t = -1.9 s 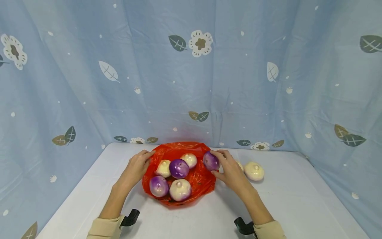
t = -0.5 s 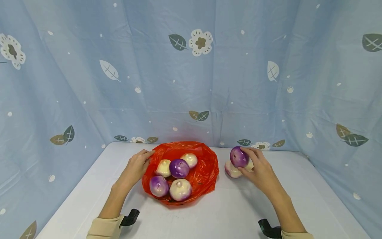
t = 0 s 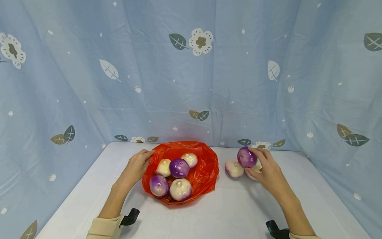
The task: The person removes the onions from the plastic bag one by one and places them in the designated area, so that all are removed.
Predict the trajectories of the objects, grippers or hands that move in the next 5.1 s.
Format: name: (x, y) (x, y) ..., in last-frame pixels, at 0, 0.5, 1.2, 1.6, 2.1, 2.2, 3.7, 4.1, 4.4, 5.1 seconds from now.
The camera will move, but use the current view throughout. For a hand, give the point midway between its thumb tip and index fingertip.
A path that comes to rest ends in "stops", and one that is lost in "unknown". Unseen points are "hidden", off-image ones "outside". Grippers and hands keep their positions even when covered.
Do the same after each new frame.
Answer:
purple onion: (247, 157) (259, 156) (271, 158) (274, 163) (274, 165) (274, 165) (270, 170) stops
right hand: (248, 161) (261, 161) (273, 162) (277, 165) (277, 167) (277, 168) (271, 173) (271, 173) (272, 173) (274, 174)

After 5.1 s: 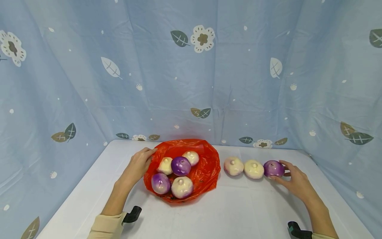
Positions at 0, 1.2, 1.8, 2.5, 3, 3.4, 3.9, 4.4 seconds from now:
right hand: (276, 172) (274, 162) (258, 162) (238, 167) (223, 170) (210, 171) (194, 175) (182, 183)

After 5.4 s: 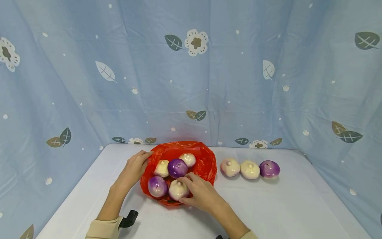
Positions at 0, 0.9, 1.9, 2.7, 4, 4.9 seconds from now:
cream onion with purple base: (178, 190) (180, 190) (188, 187) (197, 184) (220, 174) (239, 168)
right hand: (176, 193) (178, 193) (186, 191) (196, 188) (221, 177) (240, 172)

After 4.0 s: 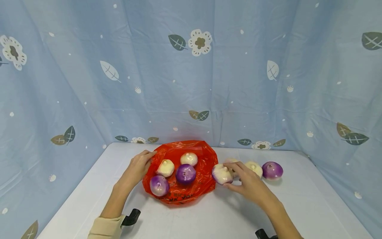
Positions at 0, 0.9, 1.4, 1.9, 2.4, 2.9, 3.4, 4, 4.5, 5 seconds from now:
cream onion with purple base: (223, 174) (241, 168) (252, 165) (265, 162) (276, 162) (285, 163) (294, 166) (297, 173) (295, 177) (294, 177)
right hand: (223, 178) (243, 172) (255, 169) (269, 167) (280, 165) (289, 166) (297, 169) (300, 175) (298, 178) (297, 179)

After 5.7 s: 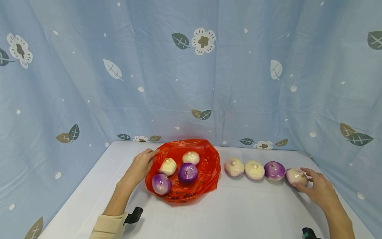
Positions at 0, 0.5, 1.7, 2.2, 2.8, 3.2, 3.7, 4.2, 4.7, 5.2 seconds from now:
right hand: (300, 178) (298, 175) (263, 171) (248, 175) (233, 174) (220, 173) (209, 176) (200, 178) (189, 176) (186, 176)

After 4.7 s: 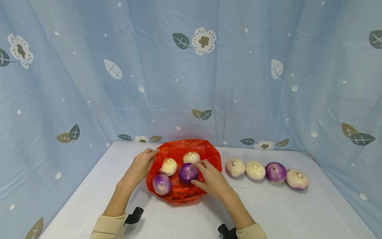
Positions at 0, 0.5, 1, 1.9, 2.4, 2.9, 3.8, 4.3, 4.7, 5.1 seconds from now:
dark purple onion: (189, 173) (188, 173) (186, 172) (188, 174) (195, 171) (201, 169) (217, 171) (227, 176) (231, 181) (234, 183)
right hand: (190, 176) (186, 176) (184, 175) (186, 176) (194, 174) (200, 173) (218, 175) (227, 180) (232, 184) (235, 187)

